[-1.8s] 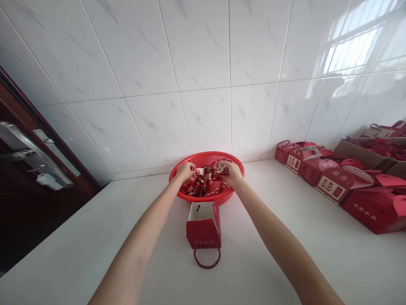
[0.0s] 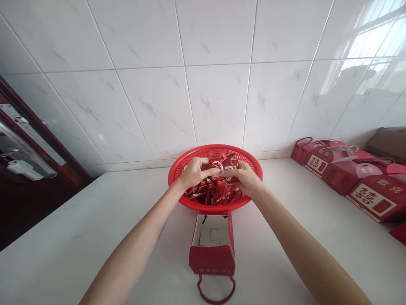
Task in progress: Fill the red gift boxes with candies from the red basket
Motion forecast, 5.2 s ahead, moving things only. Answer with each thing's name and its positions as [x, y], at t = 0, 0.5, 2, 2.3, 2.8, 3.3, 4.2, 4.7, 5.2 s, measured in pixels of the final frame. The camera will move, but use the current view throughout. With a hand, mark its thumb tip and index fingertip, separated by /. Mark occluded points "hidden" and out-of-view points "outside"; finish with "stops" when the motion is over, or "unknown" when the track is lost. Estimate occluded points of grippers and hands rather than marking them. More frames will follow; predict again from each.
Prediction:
dark red gift box with red cord handles: [213, 247] [213, 247] [213, 247] [213, 247] [213, 247] [213, 247] [212, 243] [213, 250] [217, 255]
handful of red wrapped candies: [229, 169] [231, 167] [245, 160] [245, 160] [242, 160] [243, 163] [215, 219] [217, 226] [222, 249]
small bright red wrapped candy: hidden hidden [232, 178] [232, 174] [215, 181] hidden hidden hidden hidden
left hand: [222, 170]/[218, 173] [224, 171]/[213, 176] [230, 183]/[231, 185] [227, 177]/[229, 177] [215, 181]/[213, 177] [202, 225]/[206, 221] [200, 258]/[193, 211] [202, 270]/[192, 213] [202, 275]/[194, 217]
right hand: [219, 173]/[225, 168] [221, 166]/[224, 164] [246, 155]/[252, 157] [244, 155]/[250, 157] [241, 157]/[247, 156] [239, 159]/[241, 160] [207, 234]/[207, 232] [213, 227]/[226, 227] [218, 216]/[227, 215]

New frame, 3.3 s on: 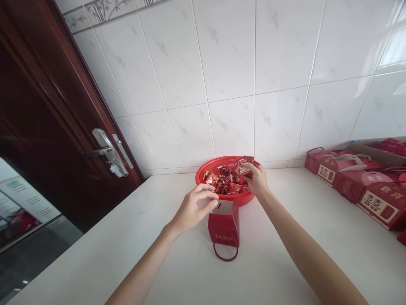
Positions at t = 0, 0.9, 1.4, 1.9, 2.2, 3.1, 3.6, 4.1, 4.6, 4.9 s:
dark red gift box with red cord handles: [224, 225] [225, 222] [225, 225] [227, 228] [228, 233] [223, 228] [224, 233] [226, 234] [229, 238] [237, 242]
handful of red wrapped candies: [246, 167] [225, 200] [227, 209] [230, 224] [230, 223] [225, 228] hidden hidden hidden hidden
left hand: [217, 201]/[219, 201] [216, 228]/[212, 200] [217, 234]/[211, 201] [217, 235]/[212, 202] [217, 238]/[215, 203] [213, 223]/[209, 202] [210, 217]/[209, 204] [217, 222]/[218, 210] [216, 226]/[225, 217] [227, 238]/[230, 218]
right hand: [243, 164]/[245, 165] [219, 206]/[219, 204] [224, 207]/[232, 207] [226, 198]/[232, 197] [226, 216]/[226, 217] [245, 214]/[237, 203] [237, 222]/[232, 224] [237, 221]/[236, 214] [236, 225]/[226, 222] [239, 223]/[226, 219]

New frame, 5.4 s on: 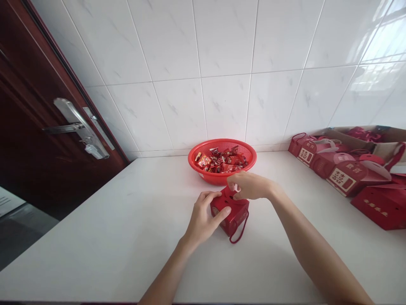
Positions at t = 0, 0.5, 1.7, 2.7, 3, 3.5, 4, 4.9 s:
dark red gift box with red cord handles: [230, 213] [224, 207] [226, 205] [217, 209] [225, 207] [266, 206] [316, 186] outside
left hand: [227, 207]/[223, 195] [224, 203]/[214, 188] [219, 203]/[212, 181] [217, 202]/[204, 177] [221, 201]/[217, 189] [232, 210]/[231, 201] [250, 236]/[252, 242] [252, 239]/[254, 248]
right hand: [237, 197]/[234, 194] [226, 194]/[224, 193] [237, 172]/[234, 177] [215, 189]/[218, 180] [220, 192]/[221, 181] [277, 176]/[269, 174] [330, 164]/[326, 162] outside

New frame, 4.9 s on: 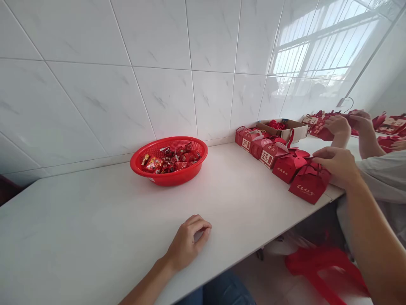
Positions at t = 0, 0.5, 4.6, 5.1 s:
dark red gift box with red cord handles: [310, 183] [292, 180] stops
red gift box with cream label and tan handles: hidden hidden [181, 195] [192, 196]
left hand: [209, 228]/[212, 235] [208, 228]/[212, 234] [175, 211]/[172, 198] [190, 212]/[182, 213]
right hand: [313, 158]/[313, 157] [322, 166]/[325, 165] [231, 218]/[232, 226] [206, 181]/[203, 183]

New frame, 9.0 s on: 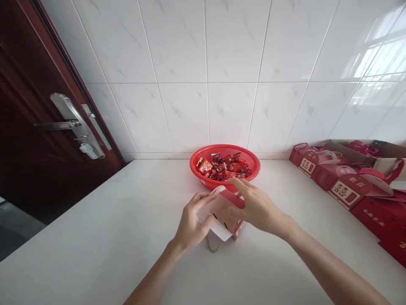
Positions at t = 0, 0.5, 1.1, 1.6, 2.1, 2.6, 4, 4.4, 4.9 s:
red and gold biscuit packet: hidden hidden hidden hidden hidden [206, 166] [260, 181] [261, 189] [271, 184]
left hand: [208, 214]/[219, 196] [210, 215]/[218, 194] [214, 212]/[213, 196] [211, 206]/[211, 195] [207, 200]/[208, 191] [200, 162]/[202, 164] [254, 186]/[252, 172] [270, 188]/[267, 184] [219, 163]/[219, 163]
right hand: [229, 208]/[223, 189] [248, 196]/[242, 187] [247, 194]/[240, 198] [250, 193]/[242, 195] [254, 190]/[244, 191] [266, 185]/[254, 188] [276, 180]/[266, 186] [271, 182]/[261, 187] [272, 184]/[268, 186]

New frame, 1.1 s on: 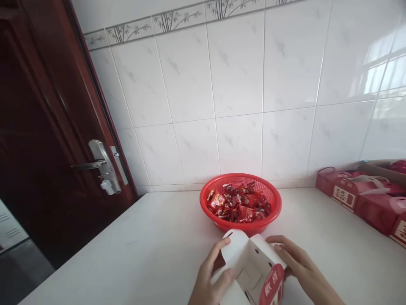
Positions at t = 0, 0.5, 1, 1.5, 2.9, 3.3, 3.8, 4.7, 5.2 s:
red gift box with cream label and tan handles: [254, 273] [258, 283] [253, 282] [255, 279] stops
red and gold biscuit packet: hidden hidden hidden [219, 202] [288, 228] [292, 241] [305, 231] [302, 234] [305, 236]
left hand: [232, 272]/[229, 244] [228, 263]/[226, 243] [222, 253]/[223, 238] [212, 198]/[215, 200] [282, 235]/[275, 212] [305, 242]/[298, 233] [233, 199]/[234, 198] [231, 198]/[236, 192] [224, 215]/[232, 216]
right hand: [274, 245]/[265, 248] [277, 244]/[266, 244] [282, 240]/[269, 239] [297, 232]/[282, 235] [310, 227]/[298, 234] [304, 232]/[291, 236] [306, 233]/[301, 233] [305, 236]/[300, 234] [306, 238]/[295, 228]

